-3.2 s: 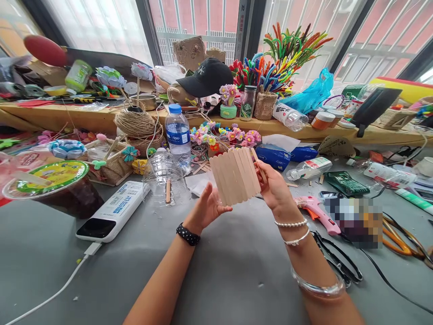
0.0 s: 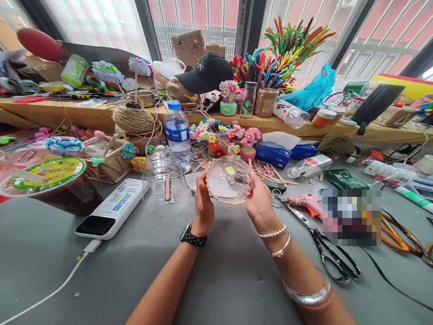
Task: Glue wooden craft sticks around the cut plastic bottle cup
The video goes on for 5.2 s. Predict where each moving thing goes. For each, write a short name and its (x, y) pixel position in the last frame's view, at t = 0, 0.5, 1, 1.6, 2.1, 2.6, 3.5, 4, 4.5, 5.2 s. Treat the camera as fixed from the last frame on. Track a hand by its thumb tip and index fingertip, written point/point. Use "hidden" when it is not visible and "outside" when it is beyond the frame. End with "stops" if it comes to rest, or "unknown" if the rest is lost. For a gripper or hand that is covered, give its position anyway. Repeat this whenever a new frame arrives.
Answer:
plastic cup covered with craft sticks: (229, 180) (232, 177) (221, 180) (221, 181) (222, 182) (222, 180) (233, 185) (238, 170) (235, 170) (233, 171)
wooden craft stick: (251, 170) (255, 168) (244, 160) (243, 173) (243, 176) (234, 174) (242, 183) (250, 171) (248, 171) (245, 171)
left hand: (203, 183)/(210, 169) (243, 201)/(211, 166) (229, 183)/(216, 173) (230, 182)/(215, 173) (228, 181)/(219, 173) (226, 180)/(221, 172) (230, 184)/(227, 173) (234, 188)/(230, 172) (241, 189)/(222, 167) (241, 190)/(221, 167)
right hand: (251, 171)/(251, 177) (255, 168)/(255, 173) (248, 165)/(246, 166) (237, 176)/(243, 182) (240, 180)/(243, 171) (236, 177)/(240, 173) (240, 188)/(245, 181) (249, 171)/(253, 171) (243, 176)/(250, 172) (241, 179)/(251, 150)

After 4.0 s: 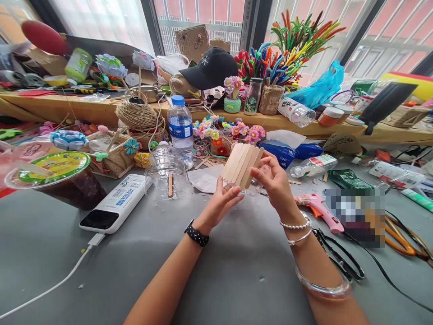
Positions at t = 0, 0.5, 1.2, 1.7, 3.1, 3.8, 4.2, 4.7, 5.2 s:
wooden craft stick: (254, 169) (251, 169) (250, 169) (250, 170) (250, 170) (245, 171) (249, 176) stops
left hand: (238, 186)/(233, 170) (245, 187)/(225, 164) (245, 188)/(225, 164) (245, 188)/(225, 165) (242, 187)/(226, 168) (240, 186)/(224, 166) (243, 191)/(220, 165) (242, 189)/(226, 170) (242, 190)/(229, 169)
right hand: (253, 169)/(256, 169) (247, 174)/(254, 170) (244, 176)/(256, 147) (245, 175)/(253, 149) (247, 172)/(253, 152) (245, 173)/(248, 154) (258, 171)/(258, 176) (258, 171)/(261, 179) (256, 175)/(258, 179)

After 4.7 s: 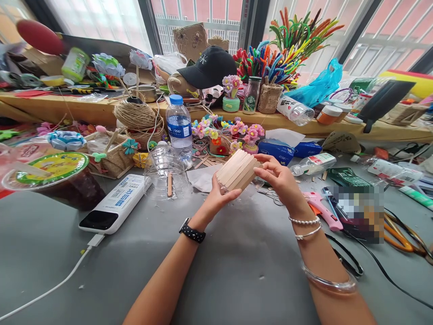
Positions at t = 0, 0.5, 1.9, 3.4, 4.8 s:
plastic cup covered with craft sticks: (237, 172) (239, 173) (242, 173) (237, 178) (232, 179)
wooden craft stick: (250, 176) (251, 177) (253, 176) hidden (269, 177)
left hand: (241, 189)/(225, 169) (241, 189)/(228, 169) (243, 190)/(226, 171) (207, 171)/(208, 168) (222, 181)/(227, 185)
right hand: (257, 170)/(260, 178) (255, 174)/(257, 178) (256, 172)/(252, 171) (240, 190)/(242, 191) (273, 179)/(269, 177)

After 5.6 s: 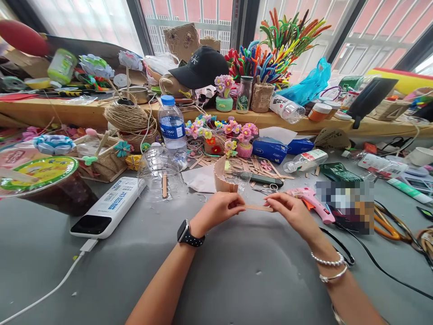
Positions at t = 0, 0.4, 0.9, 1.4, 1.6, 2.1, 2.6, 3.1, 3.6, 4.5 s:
pink hot glue gun: (311, 200) (305, 196) (303, 186) (278, 191) (277, 190) (274, 190) stops
left hand: (245, 209)/(245, 209) (244, 212)/(240, 213) (241, 207)/(239, 209) (241, 208)/(236, 208) stops
right hand: (271, 201)/(267, 201) (303, 200)/(314, 199) (304, 195)/(314, 189) (281, 200)/(288, 198) (280, 200)/(286, 196) (279, 201)/(283, 193) (277, 200)/(281, 194) (277, 200)/(281, 191) (278, 199)/(280, 191) (281, 199)/(281, 188)

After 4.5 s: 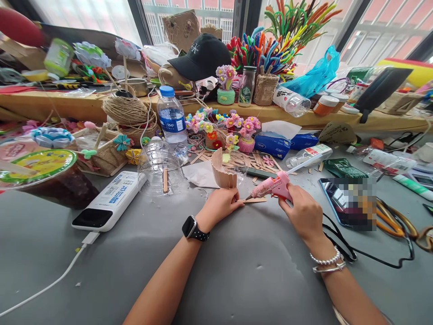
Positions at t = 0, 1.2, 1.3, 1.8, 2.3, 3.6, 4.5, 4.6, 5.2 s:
right hand: (283, 195)/(283, 184) (285, 194)/(286, 186) (285, 194)/(286, 186) (284, 193)/(285, 186) (286, 193)/(288, 185) (285, 194)/(288, 186) (290, 193)/(290, 185) stops

